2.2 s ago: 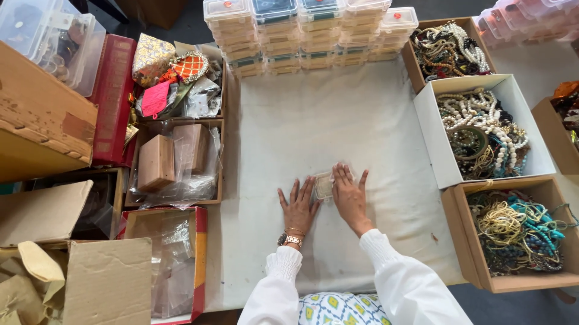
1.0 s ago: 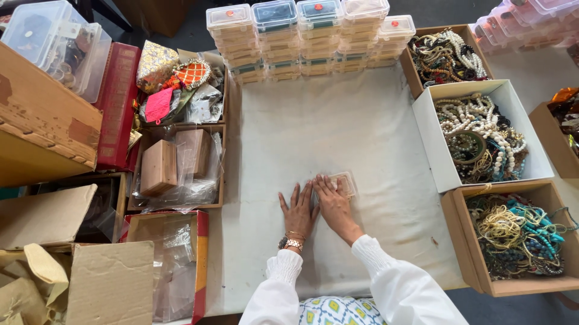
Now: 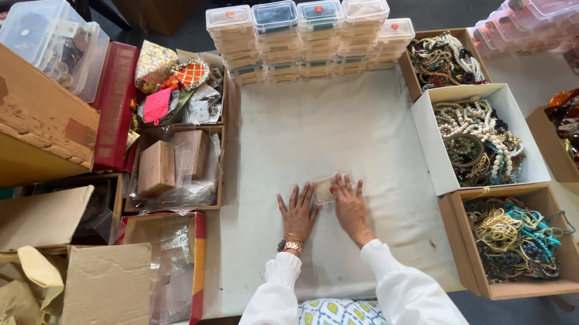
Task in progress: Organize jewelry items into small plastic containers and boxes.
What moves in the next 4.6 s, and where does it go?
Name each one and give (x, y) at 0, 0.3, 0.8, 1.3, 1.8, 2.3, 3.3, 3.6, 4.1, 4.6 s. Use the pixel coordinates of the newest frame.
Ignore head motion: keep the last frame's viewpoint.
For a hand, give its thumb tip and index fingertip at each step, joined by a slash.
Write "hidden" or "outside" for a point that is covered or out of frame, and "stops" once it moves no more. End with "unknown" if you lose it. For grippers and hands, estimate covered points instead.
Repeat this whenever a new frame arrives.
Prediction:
small clear plastic container with red sticker: (332, 190) (332, 190) (332, 190) (332, 190) (332, 190) (332, 188) (418, 94) (448, 36) (415, 7) (409, 1)
left hand: (320, 205)/(312, 184) (320, 205)/(312, 184) (319, 206)/(312, 184) (320, 206)/(312, 184) (321, 205)/(312, 184) (319, 205)/(311, 183) (324, 206)/(316, 186) (325, 209)/(316, 189) (331, 210)/(323, 197) (332, 211)/(323, 196)
right hand: (339, 195)/(333, 177) (332, 199)/(326, 182) (328, 200)/(322, 181) (344, 202)/(340, 185) (382, 194)/(379, 180) (345, 194)/(354, 184) (441, 104)/(440, 104) (469, 50)/(470, 51) (436, 18)/(439, 20) (432, 14)/(432, 17)

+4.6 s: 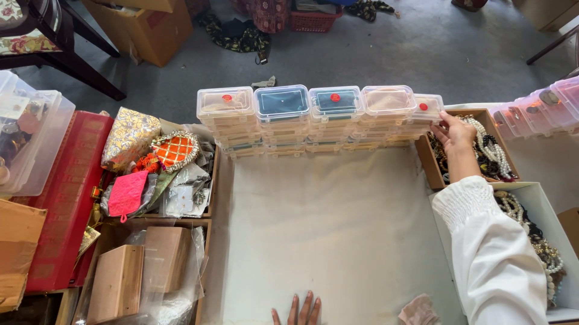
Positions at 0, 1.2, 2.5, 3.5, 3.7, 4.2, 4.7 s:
small clear plastic container with red sticker: (423, 107) (429, 132) (429, 132) hidden hidden hidden hidden
left hand: (325, 321)/(315, 300) (319, 324)/(314, 300) (295, 308)/(262, 289) (287, 305)/(263, 291) stops
right hand: (441, 112)/(441, 114) outside outside outside outside outside outside

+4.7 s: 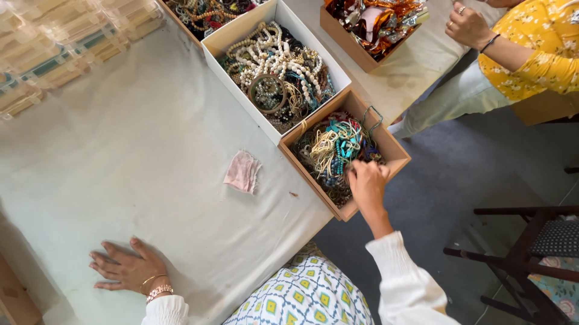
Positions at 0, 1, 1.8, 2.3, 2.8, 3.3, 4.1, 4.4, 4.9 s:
royal blue bead strand: hidden (395, 131) (359, 148) stops
light blue, red and yellow bead strands: hidden hidden hidden hidden hidden hidden (363, 122) (342, 140) (342, 140)
left hand: (132, 238)/(102, 243) (132, 240)/(104, 245) (309, 195)/(314, 192) (333, 217)/(339, 203) (273, 241)/(255, 182) (317, 202)/(316, 183) (310, 207)/(310, 193) stops
right hand: (349, 170)/(351, 168) (411, 127)/(412, 120) (372, 173)/(370, 168) (377, 171)/(372, 161) (373, 173)/(373, 165) (336, 162)/(338, 151) (377, 123)/(375, 116) (370, 141)/(371, 134) (383, 127)/(386, 124)

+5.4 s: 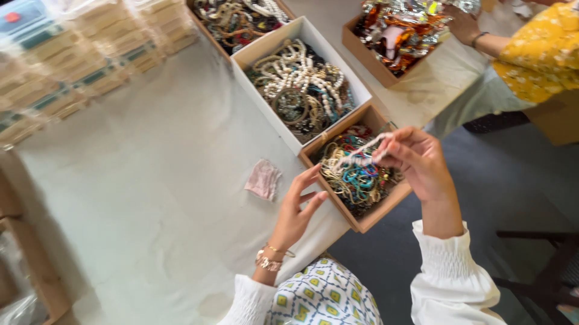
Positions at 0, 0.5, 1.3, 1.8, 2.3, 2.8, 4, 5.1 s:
small pink cloth: (263, 180) (263, 180) (263, 180) (263, 180) (263, 180) (254, 178) (219, 189) (239, 176)
pale pink bead necklace: (362, 153) (342, 162) (260, 222) (252, 228) (222, 240) (174, 219) (186, 221) (207, 200)
left hand: (326, 195)/(323, 171) (305, 193)/(307, 183) (241, 215)/(237, 206) (210, 250)/(208, 243) (179, 270)/(180, 265) (160, 259)/(155, 256) (174, 250)/(167, 244) (198, 226)/(188, 223)
right hand: (395, 145)/(394, 140) (378, 152)/(372, 143) (286, 232)/(273, 228) (291, 210)/(285, 202) (258, 213)/(257, 207) (244, 207)/(242, 196) (227, 196)/(206, 193) (228, 181)/(230, 167)

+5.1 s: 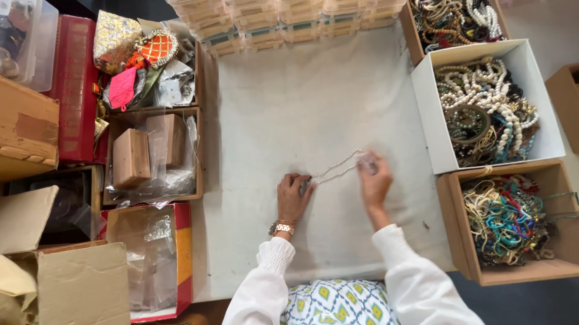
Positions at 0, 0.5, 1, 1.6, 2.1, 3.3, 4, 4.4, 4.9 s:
small pink cloth: (368, 163) (370, 154) (357, 155) (362, 155) (349, 161) (369, 187) (378, 178) (315, 183) (341, 175)
pale pink bead necklace: (337, 169) (336, 169) (329, 172) (333, 170) (327, 174) (337, 185) (339, 181) (338, 180) (334, 181)
right hand: (359, 163)/(368, 152) (374, 166)/(363, 150) (364, 169)/(350, 151) (370, 168)/(356, 152) (356, 173)/(342, 159) (364, 188)/(365, 182) (377, 184)/(372, 173) (324, 193)/(313, 177) (342, 184)/(333, 173)

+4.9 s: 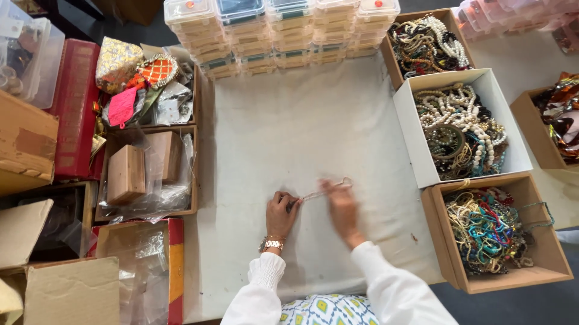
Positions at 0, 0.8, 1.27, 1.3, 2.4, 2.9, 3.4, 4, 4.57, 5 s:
small pink cloth: (329, 187) (306, 196) hidden hidden (336, 181) (349, 174) (352, 175) (344, 179) (303, 191) (333, 179)
left hand: (300, 201)/(295, 201) (296, 202)/(294, 189) (297, 200)/(293, 198) (297, 200)/(293, 199) (296, 200)/(292, 197) (296, 199)/(291, 197) (295, 199)/(291, 196) (295, 199)/(289, 196) (296, 199)/(292, 196) (297, 199)/(295, 195)
right hand: (331, 194)/(322, 184) (314, 208)/(302, 193) (320, 197)/(311, 185) (315, 203)/(304, 191) (339, 190)/(328, 176) (353, 184)/(342, 170) (355, 186)/(343, 171) (346, 188)/(334, 175) (312, 205)/(299, 190) (335, 192)/(325, 178)

